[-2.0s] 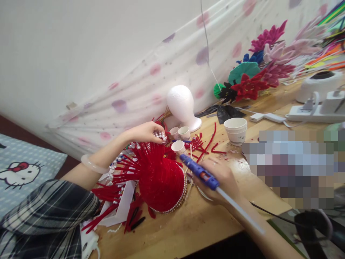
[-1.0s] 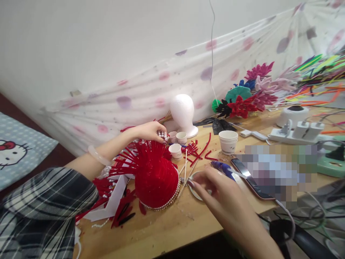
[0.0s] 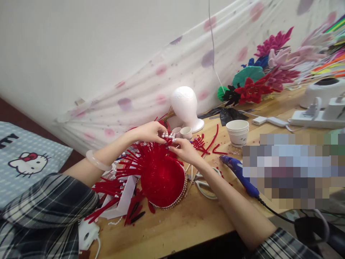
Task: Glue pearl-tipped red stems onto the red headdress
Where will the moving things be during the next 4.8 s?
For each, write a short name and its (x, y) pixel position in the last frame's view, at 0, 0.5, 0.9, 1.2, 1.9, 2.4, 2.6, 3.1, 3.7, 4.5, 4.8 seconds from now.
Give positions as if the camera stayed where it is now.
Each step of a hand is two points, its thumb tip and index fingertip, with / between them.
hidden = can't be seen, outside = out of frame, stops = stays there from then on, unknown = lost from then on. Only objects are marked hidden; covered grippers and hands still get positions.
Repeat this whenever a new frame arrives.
left hand: (165, 142)/(163, 143) (164, 142)/(163, 141) (165, 142)/(166, 142) (149, 128)/(152, 122) (154, 201)/(139, 190) (156, 200)/(142, 189) (160, 201)/(143, 190) (141, 156)/(138, 152) (143, 155)/(143, 154) (131, 143)/(131, 142) unknown

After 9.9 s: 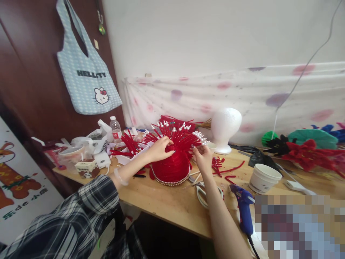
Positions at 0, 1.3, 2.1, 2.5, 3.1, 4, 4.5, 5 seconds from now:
left hand: (173, 151)/(173, 146) (170, 150)/(172, 145) (146, 147)/(145, 144) (153, 146)/(154, 150) (163, 152)/(168, 148) (177, 150)/(175, 145) (172, 149)/(171, 147) (174, 150)/(175, 147)

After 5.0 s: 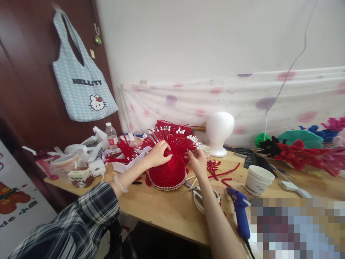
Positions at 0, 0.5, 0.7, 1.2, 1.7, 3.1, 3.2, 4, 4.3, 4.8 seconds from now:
left hand: (170, 154)/(170, 152) (170, 155)/(170, 152) (171, 154)/(171, 153) (168, 160)/(171, 153) (165, 157)/(166, 150) (167, 156)/(170, 151) (167, 156)/(171, 151) (168, 156)/(171, 150) (169, 161)/(171, 150) (173, 165)/(171, 151)

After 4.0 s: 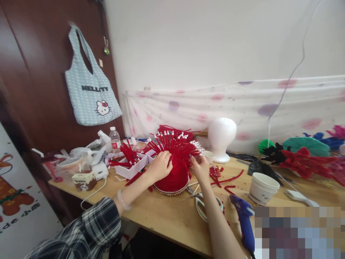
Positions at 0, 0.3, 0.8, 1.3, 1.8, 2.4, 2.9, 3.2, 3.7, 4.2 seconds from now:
left hand: (170, 161)/(173, 155) (171, 167)/(173, 156) (176, 171)/(173, 156) (176, 170)/(173, 156) (178, 167)/(181, 160) (179, 168)/(182, 163) (179, 167)/(181, 163) (179, 167)/(181, 163) (179, 168)/(182, 164) (176, 167)/(180, 166)

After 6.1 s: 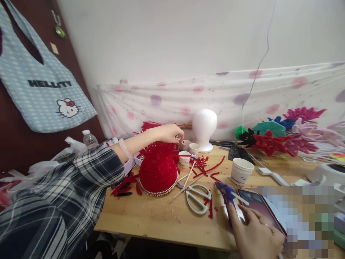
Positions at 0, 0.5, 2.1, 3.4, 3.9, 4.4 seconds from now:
blue hot glue gun: (229, 199) (230, 184) (186, 163) (206, 172) (227, 194) (220, 199)
right hand: (224, 200)/(228, 201) (214, 180)/(213, 186) (181, 158)/(177, 163) (207, 170)/(199, 177) (223, 194)/(224, 195) (183, 155)/(187, 157)

